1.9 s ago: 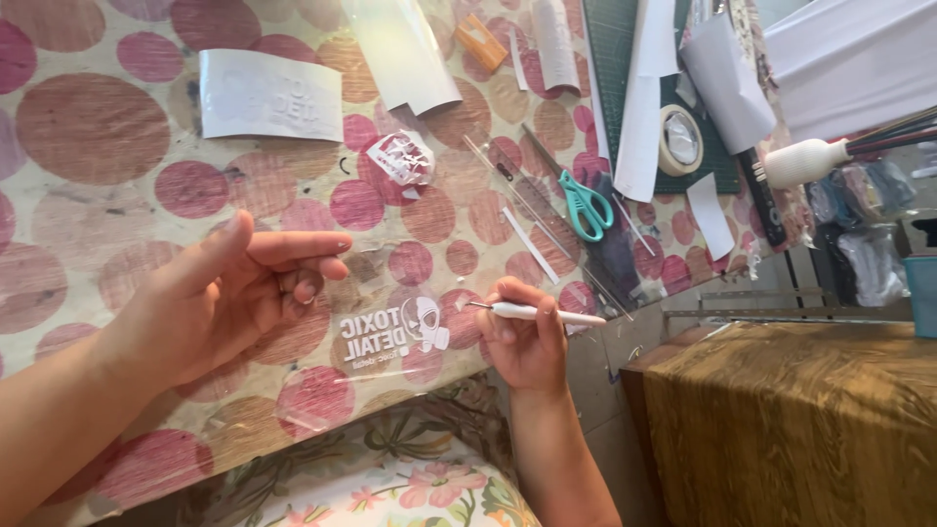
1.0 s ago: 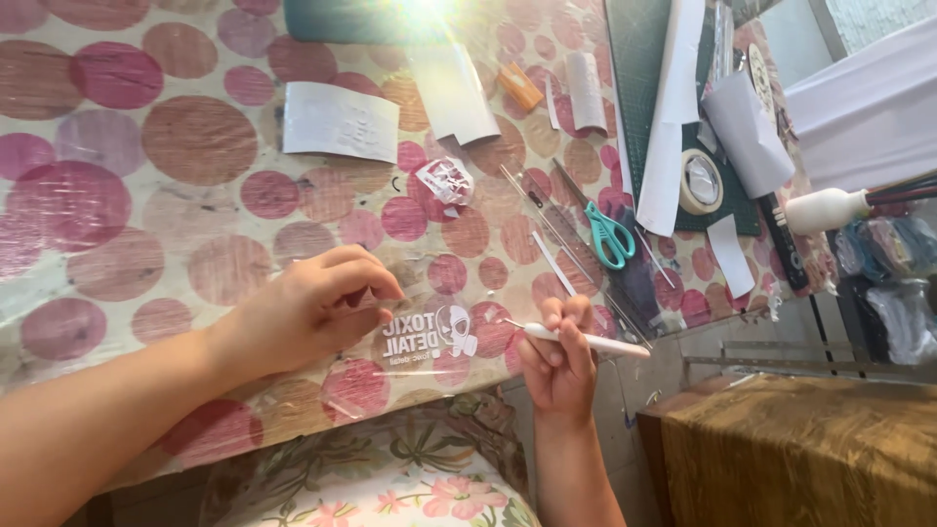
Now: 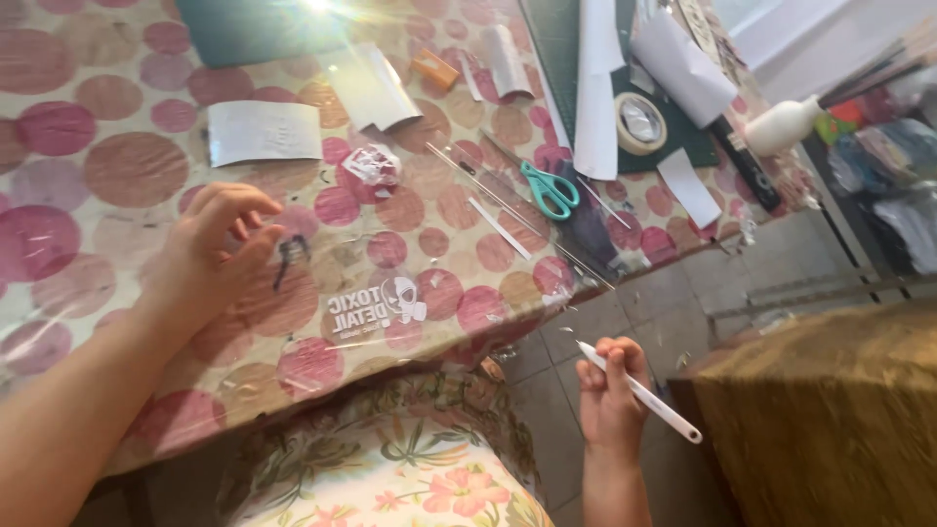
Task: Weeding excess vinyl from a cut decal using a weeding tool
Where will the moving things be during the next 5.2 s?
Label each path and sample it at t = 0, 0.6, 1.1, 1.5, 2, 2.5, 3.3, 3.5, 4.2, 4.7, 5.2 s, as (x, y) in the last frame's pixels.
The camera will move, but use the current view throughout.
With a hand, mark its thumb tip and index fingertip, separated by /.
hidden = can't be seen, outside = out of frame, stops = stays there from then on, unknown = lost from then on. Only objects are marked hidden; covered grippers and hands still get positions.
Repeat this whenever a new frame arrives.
white weeding tool: (635, 388) (679, 398) (641, 374) (554, 334) (491, 307) (479, 326) (468, 337) (472, 324) stops
clear sheet with white Toxic Detail decal: (375, 309) (375, 309) (375, 309) (375, 309) (386, 317) (394, 320) stops
left hand: (278, 237)/(275, 222) (277, 233)/(281, 222) (358, 275)/(378, 231) (369, 328)/(405, 257) (369, 333)/(393, 287) (376, 349)/(384, 288) (371, 355)/(388, 288) (369, 349)/(386, 287) stops
right hand: (619, 354)/(615, 354) (660, 359)/(645, 373) (601, 342)/(611, 336) (498, 326)/(507, 313) (441, 301)/(459, 307) (427, 324)/(446, 323) (423, 334)/(439, 330) (421, 325)/(438, 323) stops

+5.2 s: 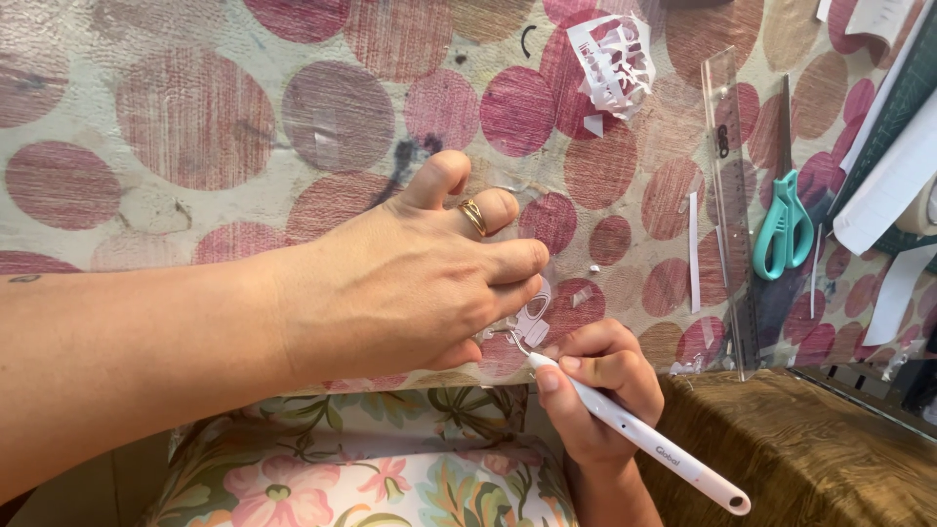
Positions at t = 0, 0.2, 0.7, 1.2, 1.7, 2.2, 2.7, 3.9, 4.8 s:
white weeding tool: (630, 425) (629, 425) (629, 425) (632, 427) (649, 429) (707, 449) (681, 499) (607, 449) (609, 446)
left hand: (462, 357)/(520, 285) (462, 358)/(519, 286) (462, 359)/(517, 285) (459, 354)/(518, 285) (454, 350)/(517, 280) (483, 352)/(527, 266) (475, 353)/(521, 268) (461, 355)/(507, 278) (461, 361)/(500, 281)
right hand: (546, 371)/(572, 381) (546, 371)/(572, 380) (545, 373)/(571, 382) (543, 377)/(571, 384) (563, 391)/(589, 393) (682, 402)/(692, 414) (641, 416)/(673, 431) (530, 376)/(552, 386) (530, 374)/(553, 384)

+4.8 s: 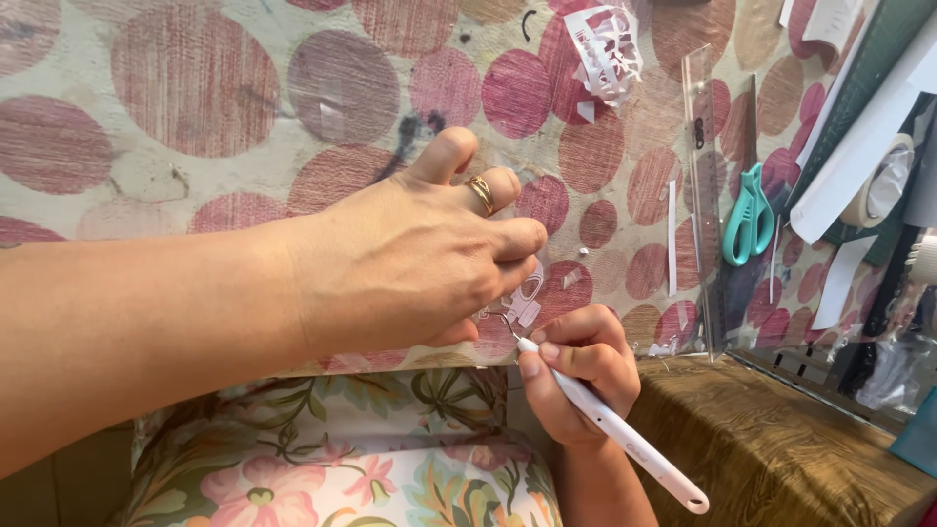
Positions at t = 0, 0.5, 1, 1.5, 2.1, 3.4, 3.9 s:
white weeding tool: (606, 420) (612, 414) (647, 414) (685, 451) (629, 464) (779, 518) (834, 303)
clear sheet with white Toxic Detail decal: (502, 305) (502, 303) (501, 306) (497, 300) (495, 303) (501, 295) (530, 309)
left hand: (459, 344)/(499, 262) (461, 341)/(502, 261) (458, 344)/(513, 261) (453, 330)/(517, 250) (448, 337)/(582, 231) (486, 225)/(558, 207) (511, 239)/(552, 225)
right hand: (528, 354)/(551, 364) (533, 354)/(556, 364) (588, 371)/(608, 379) (650, 382)/(664, 401) (612, 388)/(623, 404) (730, 411)/(742, 398) (806, 257)/(787, 246)

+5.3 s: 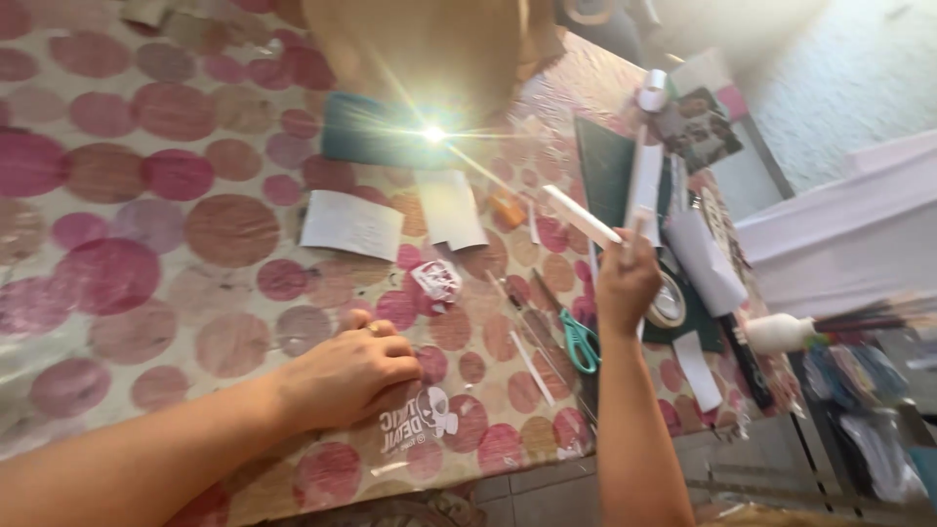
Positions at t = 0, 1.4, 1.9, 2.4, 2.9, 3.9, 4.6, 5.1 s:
white weeding tool: (589, 221) (523, 265) (521, 265) (505, 266) (503, 266) (518, 245) (784, 350) (742, 489)
curled white backing sheet: (644, 183) (414, 264) (412, 261) (393, 270) (390, 276) (426, 265) (429, 287) (429, 287)
left hand: (416, 388)/(406, 385) (412, 393)/(407, 388) (410, 386)/(407, 379) (385, 281)/(386, 296) (386, 282)/(374, 284) (348, 272)/(337, 246) (338, 274)/(341, 266) unknown
right hand: (611, 244)/(612, 235) (468, 273)/(477, 234) (467, 269)/(476, 230) (448, 278)/(457, 238) (447, 276)/(456, 244) (481, 257)/(479, 235) (731, 312)/(724, 295) (734, 457)/(712, 462)

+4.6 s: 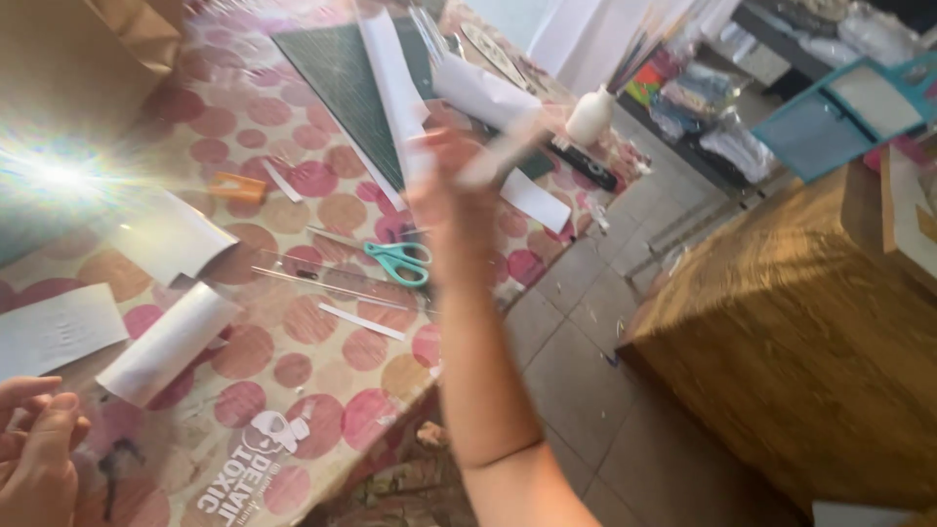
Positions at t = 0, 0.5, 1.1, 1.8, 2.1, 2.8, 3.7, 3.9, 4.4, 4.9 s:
white weeding tool: (498, 158) (633, 264) (631, 249) (655, 246) (671, 237) (491, 241) (195, 233) (212, 236) (226, 235) (214, 230)
crumpled tape and vinyl scrap: (599, 218) (599, 218) (599, 218) (608, 221) (616, 222) (368, 322) (78, 386) (76, 376) (76, 388) (63, 391)
right hand: (428, 158)/(418, 144) (612, 244)/(603, 259) (608, 228)/(605, 234) (621, 235)/(629, 240) (634, 227)/(643, 227) (424, 284)/(427, 276) (160, 283)/(150, 282) (180, 286)/(169, 283) (201, 282)/(190, 280) (196, 277)/(184, 275)

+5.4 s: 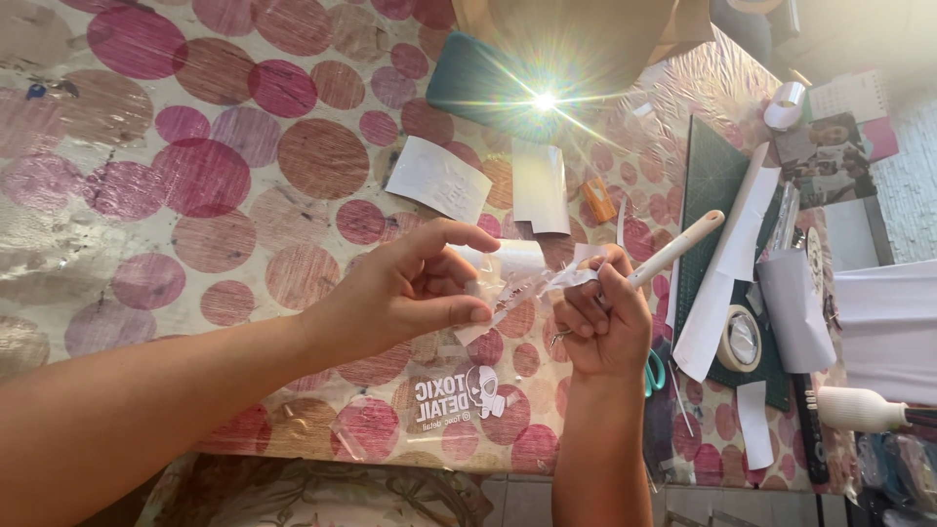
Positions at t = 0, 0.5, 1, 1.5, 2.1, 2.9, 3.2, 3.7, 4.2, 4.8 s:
white weeding tool: (654, 263) (659, 270) (655, 270) (646, 278) (552, 276) (604, 264) (597, 264) (613, 265) (783, 304) (858, 342)
crumpled tape and vinyl scrap: (520, 285) (519, 284) (519, 277) (456, 271) (463, 267) (436, 246) (459, 245) (461, 251) (464, 259) (452, 243)
torn white vinyl strip: hidden hidden hidden hidden hidden (512, 306) (503, 310) (513, 305) (776, 293) (766, 332)
left hand: (480, 312)/(492, 245) (478, 292)/(490, 238) (468, 268)/(495, 252) (477, 284)/(490, 264) (474, 286)/(458, 258) (394, 268)/(384, 215) (458, 279)/(448, 200) (456, 277)/(454, 225) (457, 280)/(465, 235) (452, 259)/(459, 208)
right hand: (605, 271)/(598, 265) (611, 273)/(605, 268) (607, 277)/(605, 259) (566, 292)/(582, 264) (494, 300)/(491, 245) (553, 281)/(550, 263) (544, 268)/(542, 262) (553, 271)/(541, 258) (749, 310)/(771, 329) (811, 329)/(819, 327)

